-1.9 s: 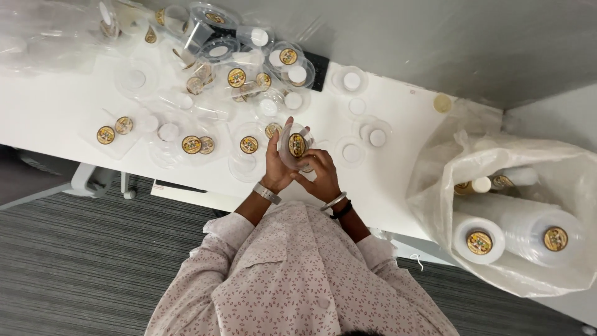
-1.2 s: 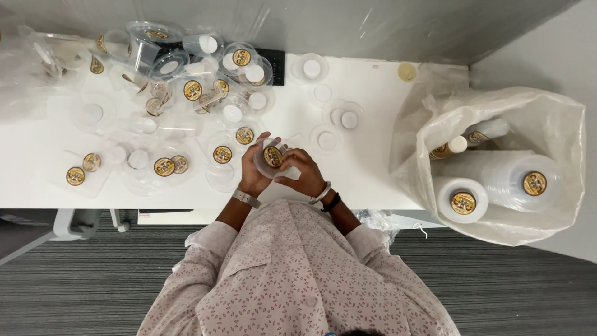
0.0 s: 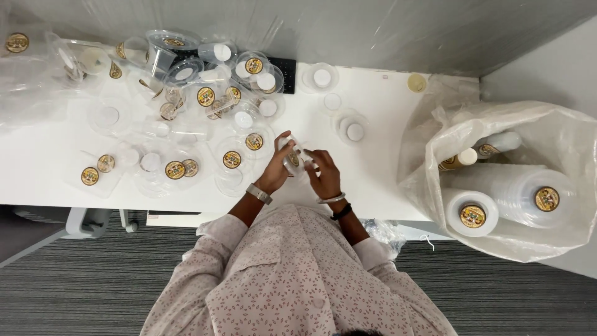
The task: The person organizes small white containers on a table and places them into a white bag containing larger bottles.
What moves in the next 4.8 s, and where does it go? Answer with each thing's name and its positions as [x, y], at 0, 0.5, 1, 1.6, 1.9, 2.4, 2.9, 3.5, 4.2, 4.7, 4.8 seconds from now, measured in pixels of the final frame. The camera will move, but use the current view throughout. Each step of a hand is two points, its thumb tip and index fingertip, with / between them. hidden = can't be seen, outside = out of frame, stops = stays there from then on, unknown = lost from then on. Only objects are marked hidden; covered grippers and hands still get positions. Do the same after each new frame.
stack of clear round lids: [292, 159] [296, 160] [300, 163] [305, 162] [299, 166] [298, 165] [305, 159] [301, 159] [293, 160] [298, 163] [298, 163]
clear round lid: [354, 132] [354, 132] [354, 132] [354, 132] [354, 132] [354, 128] [332, 156] [310, 159] [340, 149] [306, 163] [306, 163]
left hand: [289, 143]/[290, 133] [293, 143]/[294, 134] [304, 146]/[302, 140] [300, 146]/[309, 151] [300, 152]/[301, 149] [300, 152]/[301, 146] [307, 154]/[307, 139] [299, 147]/[299, 140] [290, 149]/[293, 139] [296, 149]/[304, 143] [298, 150]/[305, 143]
right hand: [311, 159]/[311, 151] [294, 181]/[300, 161] [296, 178]/[301, 151] [296, 186]/[302, 140] [309, 158]/[319, 126] [340, 145]/[362, 119] [334, 177]/[332, 141] [313, 178]/[312, 147] [362, 149]/[343, 149] [307, 149]/[306, 149] [307, 149]/[307, 146]

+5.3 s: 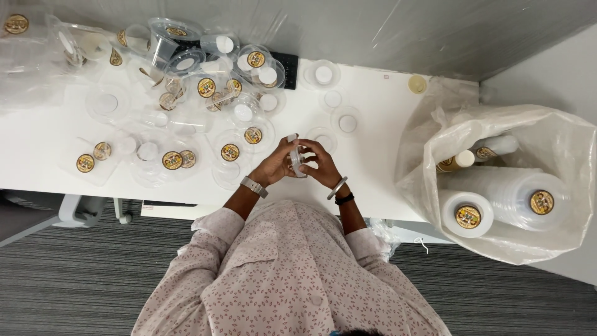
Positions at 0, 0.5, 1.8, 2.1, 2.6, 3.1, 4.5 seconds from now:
clear round lid: [347, 123] [347, 123] [347, 123] [347, 123] [346, 130] [341, 151] hidden
left hand: [295, 141]/[297, 137] [288, 141]/[289, 138] [289, 139]/[291, 136] [285, 142]/[287, 134] [278, 140]/[283, 134] [279, 138]/[284, 132] [276, 139]/[285, 139]
right hand: [297, 168]/[298, 142] [316, 153]/[342, 136] [296, 165]/[296, 143] [307, 151]/[304, 133] [337, 142]/[340, 139] [347, 136]/[345, 137] [325, 119]/[332, 106]

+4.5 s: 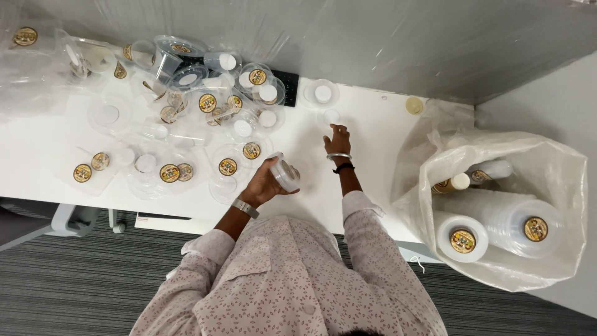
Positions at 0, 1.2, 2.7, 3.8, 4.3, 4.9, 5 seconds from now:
clear round lid: [332, 119] [334, 135] hidden hidden hidden hidden hidden
clear round lid: [323, 93] [323, 93] [323, 93] [324, 122] [340, 147] [300, 173] [298, 174]
clear round lid: hidden hidden hidden [320, 123] [323, 154] stops
right hand: [324, 136]/[331, 124] [330, 138]/[339, 130] [301, 162]/[299, 141] [316, 139]/[326, 116] [341, 146]/[342, 142] [296, 167]/[297, 149] [292, 168]/[295, 149]

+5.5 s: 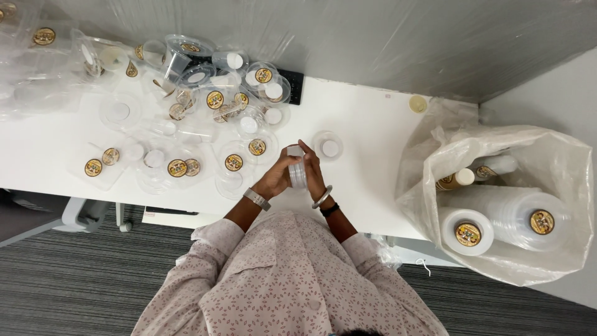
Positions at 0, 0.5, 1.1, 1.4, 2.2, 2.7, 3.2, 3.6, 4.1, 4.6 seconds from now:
stack of clear round lids: [297, 168] [298, 176] [332, 187] [368, 210] [458, 240] [471, 233] [472, 207] [469, 206] [489, 207] [485, 209]
white plastic bag: [499, 203] [499, 203] [499, 203] [499, 203] [499, 203] [499, 203] [499, 203] [499, 203] [499, 203] [508, 179]
left hand: [297, 158]/[298, 146] [299, 162]/[305, 161] [329, 171]/[336, 175] [369, 187]/[371, 200] [448, 214]/[455, 225] [472, 230]/[466, 222] [472, 197]/[477, 193] [469, 197]/[473, 187] [487, 200]/[488, 190] [485, 203]/[479, 188]
right hand: [305, 154]/[299, 140] [309, 152]/[297, 144] [323, 215]/[341, 157] [352, 224]/[379, 187] [438, 242]/[487, 228] [446, 240]/[493, 218] [462, 222]/[482, 231] [463, 225]/[476, 223] [472, 230]/[467, 228] [489, 231]/[488, 235]

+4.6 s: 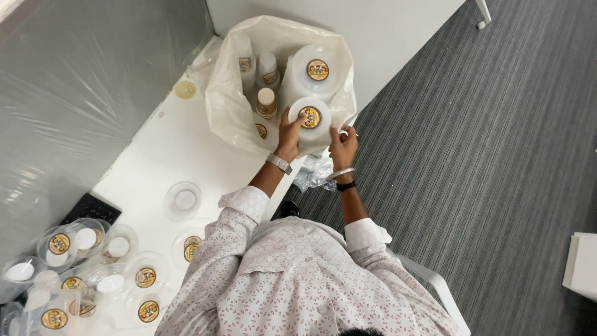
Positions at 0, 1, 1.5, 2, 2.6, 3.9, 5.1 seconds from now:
stack of clear round lids: [309, 118] [310, 121] [313, 120] [314, 119] [311, 116] outside outside
left hand: [303, 114]/[292, 106] [291, 108]/[281, 113] [268, 105]/[275, 109] [281, 102]/[283, 103] [283, 100]/[287, 109] outside outside
right hand: [327, 129]/[334, 127] [344, 124]/[352, 121] [359, 124]/[346, 118] [337, 110]/[319, 107] [330, 108]/[315, 110] [206, 253]/[211, 257] [190, 310]/[168, 306]

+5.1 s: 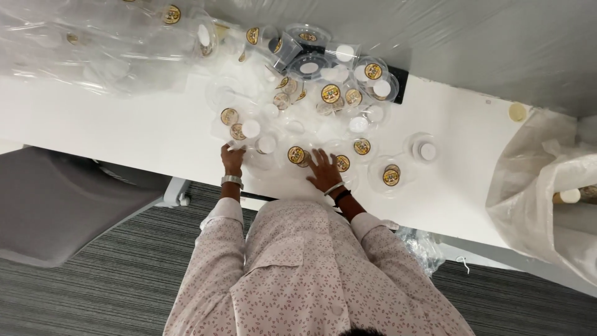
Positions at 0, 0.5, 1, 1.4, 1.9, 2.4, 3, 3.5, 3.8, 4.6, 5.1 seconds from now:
clear square lid with sticker: [237, 132] [221, 120] [228, 121] [228, 121] [228, 121] [234, 124] [296, 126] [339, 144] [342, 146] [357, 139] [340, 130]
clear square lid with sticker: hidden hidden [271, 144] [291, 148] [316, 140] [334, 146] [348, 131] [340, 151] [342, 149] [356, 140] [339, 132]
left hand: [245, 148]/[234, 143] [222, 138]/[219, 135] [264, 159]/[271, 160] [283, 159]/[285, 162] [286, 143]/[287, 142] [253, 139]/[213, 125] [276, 125]/[271, 110] [349, 129]/[351, 113] [356, 130]/[354, 108] [329, 120]/[336, 99] [327, 143]/[332, 111]
right hand: [309, 175]/[307, 154] [317, 161]/[319, 158] [315, 163]/[328, 143] [328, 156]/[326, 143] [324, 144]/[323, 139] [342, 149]/[341, 145] [367, 132]/[360, 125] [360, 141]/[352, 139] [362, 138]/[353, 136] [376, 133]/[377, 123] [353, 138]/[357, 124]

